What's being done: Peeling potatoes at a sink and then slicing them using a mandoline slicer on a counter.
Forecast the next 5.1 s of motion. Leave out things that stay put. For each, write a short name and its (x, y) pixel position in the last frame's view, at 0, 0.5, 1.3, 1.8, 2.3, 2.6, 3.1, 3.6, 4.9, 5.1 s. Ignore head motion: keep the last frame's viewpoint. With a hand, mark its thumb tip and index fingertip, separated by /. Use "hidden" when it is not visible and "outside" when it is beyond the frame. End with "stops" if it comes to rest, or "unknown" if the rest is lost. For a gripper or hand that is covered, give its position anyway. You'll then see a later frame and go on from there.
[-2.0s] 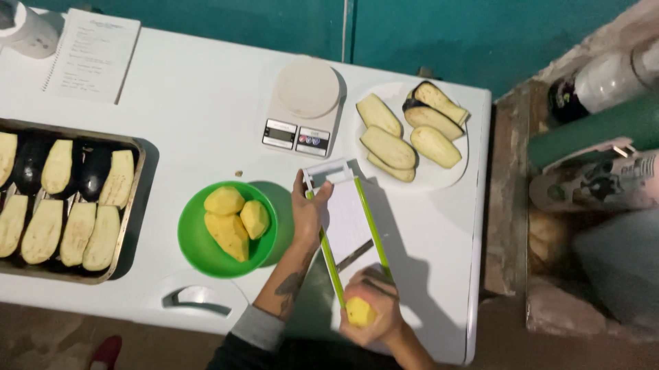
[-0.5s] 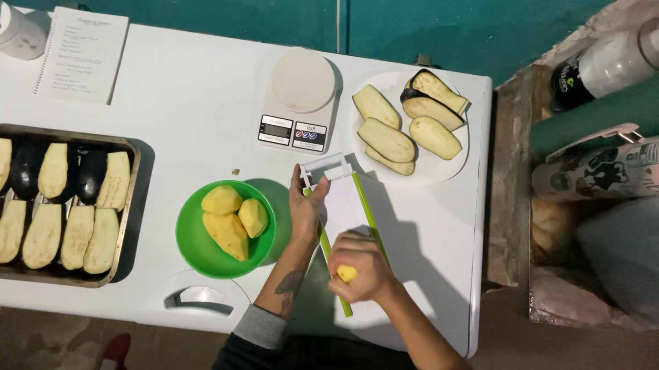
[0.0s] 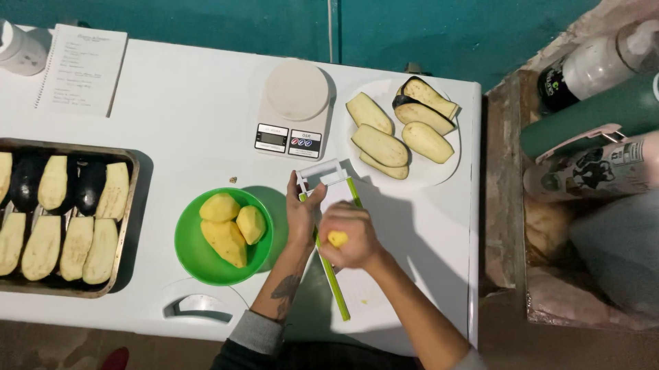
peeled potato piece: (338, 238) (363, 317) (360, 316) (344, 267) (337, 244) (345, 270) (338, 252) (361, 317) (331, 232) (349, 280)
right hand: (324, 245)/(332, 245) (355, 311)/(358, 310) (353, 314)/(355, 311) (334, 261)/(340, 262) (325, 250)/(333, 249) (334, 265)/(341, 266) (329, 257)/(336, 256) (353, 311)/(358, 312) (321, 235)/(328, 234) (339, 280)/(346, 280)

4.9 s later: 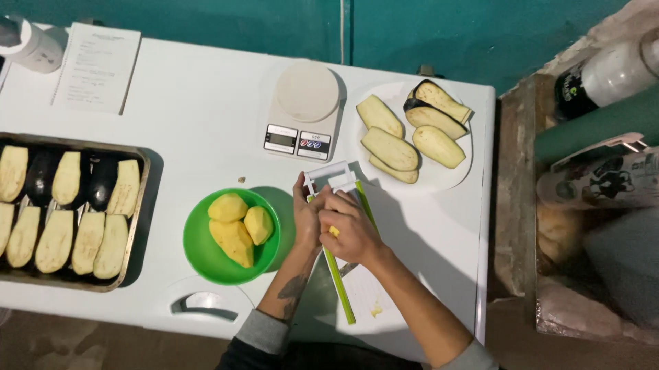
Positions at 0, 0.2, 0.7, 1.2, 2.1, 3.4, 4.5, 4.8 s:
peeled potato piece: (335, 231) (352, 280) (328, 232) (358, 303) (342, 209) (364, 292) (363, 278) (336, 211)
right hand: (325, 234)/(332, 233) (343, 279)/(350, 280) (319, 231)/(329, 231) (351, 302)/(360, 304) (334, 200)/(347, 195) (365, 276)/(365, 276) (359, 262)/(361, 264) (336, 202)/(338, 200)

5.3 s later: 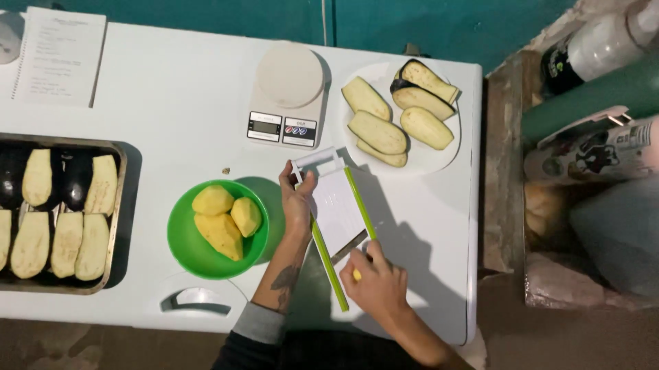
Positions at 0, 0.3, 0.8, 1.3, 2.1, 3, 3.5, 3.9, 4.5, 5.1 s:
peeled potato piece: (357, 274) (323, 202) (347, 277) (351, 295) (343, 238) (351, 291) (331, 214) (346, 273) (343, 255) (337, 242)
right hand: (352, 266)/(355, 267) (322, 190)/(326, 188) (345, 263)/(345, 265) (343, 304)/(349, 286) (333, 238)/(342, 231) (342, 282)/(353, 279) (321, 210)/(330, 204) (338, 268)/(347, 263) (333, 251)/(341, 244) (332, 234)/(335, 235)

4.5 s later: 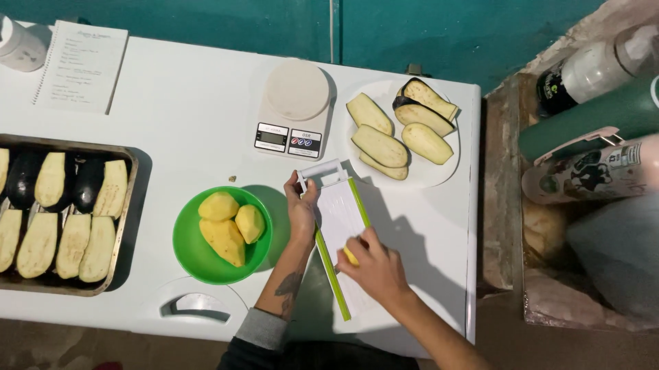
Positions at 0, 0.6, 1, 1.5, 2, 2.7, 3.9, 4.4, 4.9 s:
peeled potato piece: (352, 256) (347, 244) (351, 255) (360, 278) (344, 238) (347, 249) (368, 281) (374, 286) (395, 264)
white and green mandoline slicer: (344, 236) (345, 237) (346, 239) (344, 233) (343, 239) (344, 238) (348, 242) (353, 243) (355, 247)
left hand: (311, 180)/(299, 173) (311, 178)/(299, 171) (314, 179)/(301, 171) (311, 177)/(299, 169) (312, 179)/(300, 171) (313, 180)/(300, 172) (323, 233)/(300, 206) (354, 282)/(353, 256) (360, 294)/(356, 256)
right hand: (342, 252)/(350, 246) (341, 236)/(344, 237) (343, 246)/(347, 248) (356, 266)/(358, 266) (342, 228)/(344, 228) (344, 241)/(348, 244) (357, 287)/(371, 270) (364, 280)/(360, 257) (382, 266)/(387, 253)

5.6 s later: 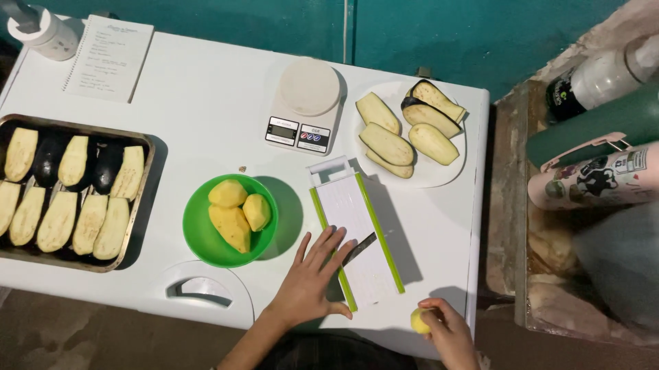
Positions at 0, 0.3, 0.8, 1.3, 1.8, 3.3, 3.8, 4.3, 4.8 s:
peeled potato piece: (421, 321) (387, 292) hidden hidden hidden hidden hidden hidden hidden
small round peeled potato: (228, 193) (228, 193) (228, 193) (228, 193) (228, 193) (228, 193) (239, 193) (239, 189) (240, 177)
small angular peeled potato: (256, 212) (256, 212) (256, 212) (256, 212) (256, 212) hidden hidden (225, 207) (234, 201)
left hand: (355, 321)/(353, 243) (369, 312)/(348, 237) (367, 300)/(343, 236) (368, 296)/(342, 238) (241, 222)/(279, 231) (248, 214)/(226, 190) (241, 204)/(231, 197) (225, 213)/(218, 201) (247, 234)/(216, 200)
right hand: (419, 312)/(417, 309) (391, 293)/(392, 283) (391, 278)/(391, 270) (379, 263)/(380, 253) (400, 279)/(397, 275) (262, 227)/(261, 207) (258, 222)/(251, 199) (245, 215)/(228, 191) (258, 219)/(233, 182)

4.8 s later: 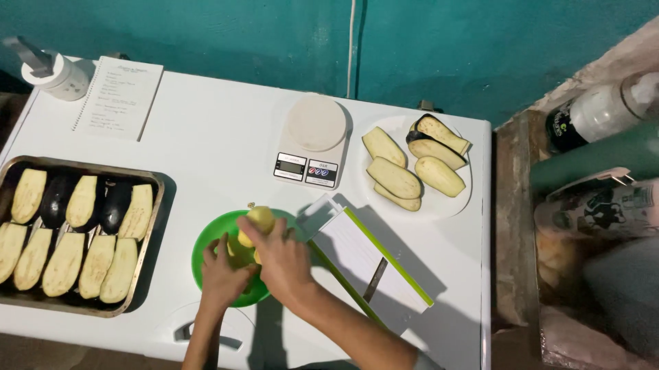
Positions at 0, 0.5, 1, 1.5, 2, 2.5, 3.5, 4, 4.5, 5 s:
white and green mandoline slicer: (364, 264) (364, 264) (364, 264) (364, 264) (359, 248) (286, 229) (189, 219) (125, 242) (246, 233) (361, 252)
large long peeled potato: (238, 257) (242, 266) (316, 257) (339, 255) (335, 302) (339, 316) (339, 316) (339, 316) (339, 316) (406, 327)
small round peeled potato: (259, 219) (440, 233) (426, 229) (432, 231) stops
small angular peeled potato: (246, 237) (419, 248) (412, 252) stops
green plastic bowl: (240, 258) (240, 258) (240, 258) (240, 258) (240, 258) (240, 258) (245, 234) (240, 229) (242, 237) (245, 245)
left hand: (254, 267)/(223, 232) (251, 258)/(223, 236) (315, 256)/(302, 222) (342, 265)/(321, 222) (346, 309)/(318, 283) (246, 252)/(270, 234) (219, 255)/(130, 229) (159, 279)/(130, 258) (228, 258)/(247, 242) (330, 252)/(334, 251)
right hand: (269, 254)/(245, 217) (407, 255)/(439, 219) (417, 242)/(436, 219) (434, 237)/(449, 231) (375, 315)/(405, 247) (327, 294)/(350, 210) (284, 229)/(283, 221) (281, 224)/(280, 217) (349, 285)/(357, 263) (401, 311)/(405, 293)

